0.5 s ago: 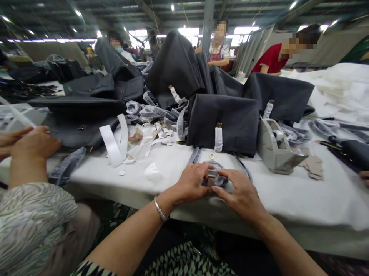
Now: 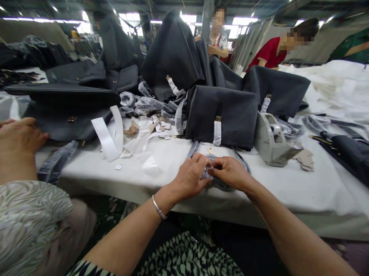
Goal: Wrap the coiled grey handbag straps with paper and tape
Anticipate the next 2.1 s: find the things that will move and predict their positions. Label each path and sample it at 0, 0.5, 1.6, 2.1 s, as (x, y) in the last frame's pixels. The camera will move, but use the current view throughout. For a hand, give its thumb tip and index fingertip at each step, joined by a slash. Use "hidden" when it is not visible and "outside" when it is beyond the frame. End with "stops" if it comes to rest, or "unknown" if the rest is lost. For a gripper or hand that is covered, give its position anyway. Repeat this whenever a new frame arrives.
left hand: (209, 180)/(209, 167) (211, 182)/(212, 178) stops

